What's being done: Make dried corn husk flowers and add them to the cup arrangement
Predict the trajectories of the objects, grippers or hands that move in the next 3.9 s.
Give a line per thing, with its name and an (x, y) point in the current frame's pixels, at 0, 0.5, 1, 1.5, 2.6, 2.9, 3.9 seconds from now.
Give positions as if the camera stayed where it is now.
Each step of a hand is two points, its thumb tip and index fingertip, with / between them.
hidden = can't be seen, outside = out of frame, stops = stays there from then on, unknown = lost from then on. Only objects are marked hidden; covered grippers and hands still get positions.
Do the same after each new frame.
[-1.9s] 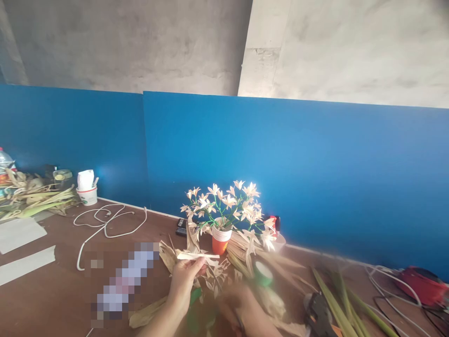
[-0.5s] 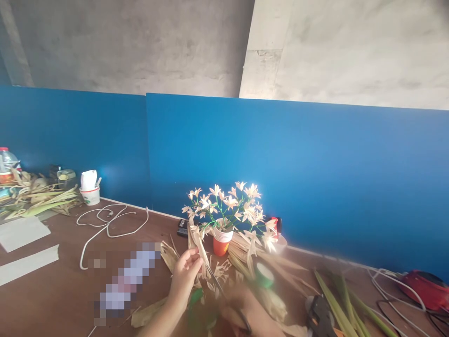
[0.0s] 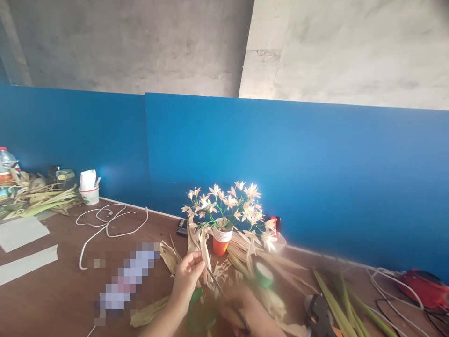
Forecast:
dried corn husk piece: (205, 250) (205, 249) (202, 252) (217, 268) (211, 274) (211, 275) (212, 265)
scissors: (226, 297) (232, 304) (230, 287) (231, 280) (229, 286) (234, 287) (220, 282)
left hand: (207, 261)/(205, 256) (209, 262)/(206, 256) (205, 258)/(205, 258) (222, 280)/(218, 283) (219, 281)/(218, 278) (223, 282)/(219, 279) (215, 264)/(215, 264)
right hand: (221, 312)/(226, 322) (224, 312)/(232, 323) (224, 300)/(223, 307) (221, 285)/(222, 274) (218, 293)/(219, 282) (220, 289)/(224, 275) (212, 296)/(212, 295)

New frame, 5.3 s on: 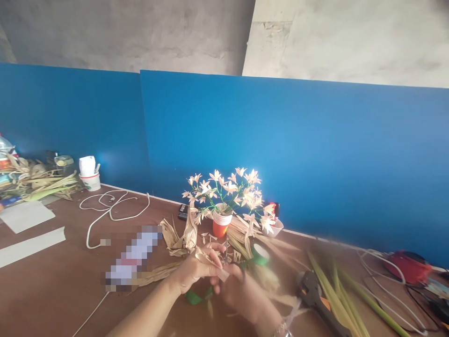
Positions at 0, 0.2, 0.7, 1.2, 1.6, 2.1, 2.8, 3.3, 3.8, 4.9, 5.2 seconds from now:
dried corn husk piece: (213, 266) (212, 264) (214, 249) (205, 243) (205, 241) (205, 241) (203, 239) (203, 237) (204, 239) (203, 243) (203, 244)
scissors: hidden (227, 263) (232, 264) (230, 257) (219, 262) (219, 261) (218, 263) (219, 264) (218, 267) (219, 274) (219, 274)
left hand: (225, 272)/(220, 270) (224, 270)/(220, 265) (225, 257)/(223, 256) (213, 242)/(210, 249) (213, 242)/(210, 251) (213, 242)/(209, 252) (210, 239)/(211, 234) (208, 239)/(213, 233) (207, 237)/(213, 234) (206, 240)/(213, 244) (206, 239)/(207, 245)

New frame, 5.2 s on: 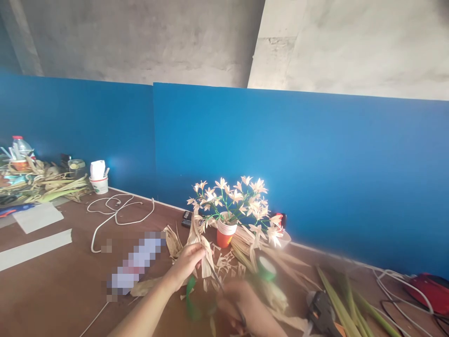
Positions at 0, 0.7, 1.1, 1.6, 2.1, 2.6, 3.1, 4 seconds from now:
left hand: (210, 249)/(211, 256) (209, 245)/(212, 248) (210, 245)/(212, 249) (211, 248)/(211, 248) (209, 251)/(207, 247) (208, 248)/(206, 244) (210, 249)/(207, 248) (213, 252)/(211, 250)
right hand: (214, 301)/(221, 310) (214, 308)/(216, 314) (216, 310)/(215, 314) (217, 307)/(220, 313) (217, 299)/(224, 310) (217, 292)/(226, 308) (218, 286)/(225, 308) (219, 285)/(224, 303)

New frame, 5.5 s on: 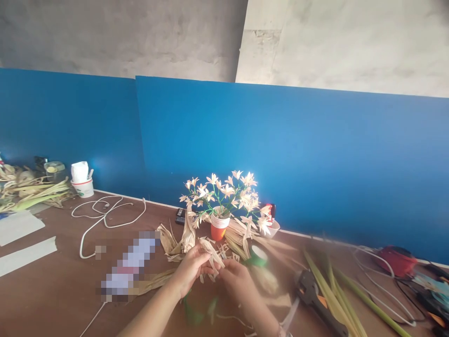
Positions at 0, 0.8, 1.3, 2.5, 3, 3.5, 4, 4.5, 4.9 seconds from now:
dried corn husk piece: (212, 254) (212, 252) (220, 255) (221, 260) (223, 261) (222, 265) hidden hidden hidden
left hand: (214, 253)/(212, 249) (219, 263)/(218, 251) (227, 272)/(224, 259) (222, 262)/(221, 258) (222, 265)/(222, 267) (215, 265)/(217, 275) (204, 254)/(207, 261) (207, 259)/(207, 266) (208, 261)/(209, 267)
right hand: (216, 267)/(216, 271) (219, 263)/(220, 279) (219, 263)/(219, 272) (220, 264)/(220, 272) (227, 262)/(223, 264) (228, 268)/(222, 272) (232, 266)/(227, 268) (220, 277)/(217, 283) (225, 269)/(222, 274)

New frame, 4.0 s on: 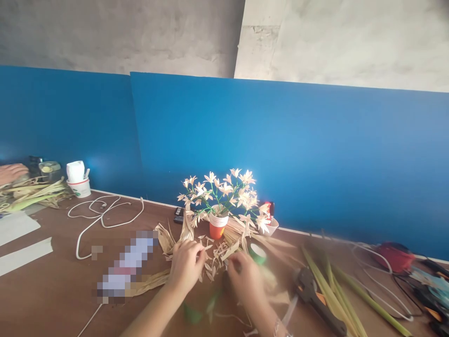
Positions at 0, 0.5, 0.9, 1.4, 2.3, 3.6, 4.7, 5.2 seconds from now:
left hand: (203, 252)/(205, 260) (205, 258)/(206, 265) (207, 259)/(208, 266) (215, 262)/(220, 263) (213, 261)/(216, 267) (211, 267)/(216, 268) (210, 258)/(212, 269) (201, 266)/(207, 265)
right hand: (230, 264)/(226, 266) (219, 275)/(216, 281) (224, 267)/(221, 273) (226, 260)/(228, 268) (226, 261)/(222, 263) (226, 268)/(219, 272) (227, 264)/(223, 262) (226, 269)/(222, 277)

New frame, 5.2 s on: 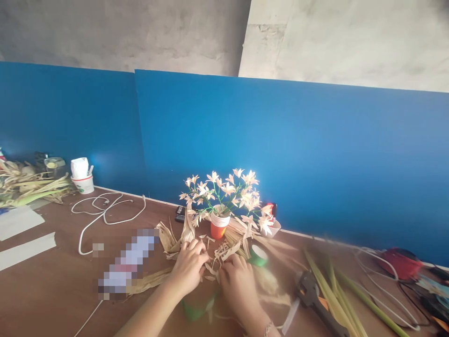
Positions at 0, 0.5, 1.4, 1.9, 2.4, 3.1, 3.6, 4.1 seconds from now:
left hand: (202, 265)/(207, 265) (208, 262)/(212, 265) (212, 260)/(217, 264) (214, 264)/(216, 271) (209, 262)/(214, 260) (206, 259)/(205, 264) (203, 265)/(208, 269) (205, 272)/(211, 277)
right hand: (226, 269)/(222, 278) (223, 268)/(216, 263) (226, 265)/(220, 266) (224, 266)/(221, 271) (229, 265)/(227, 270) (226, 268)/(221, 271) (219, 278)/(214, 281) (219, 277)/(215, 279)

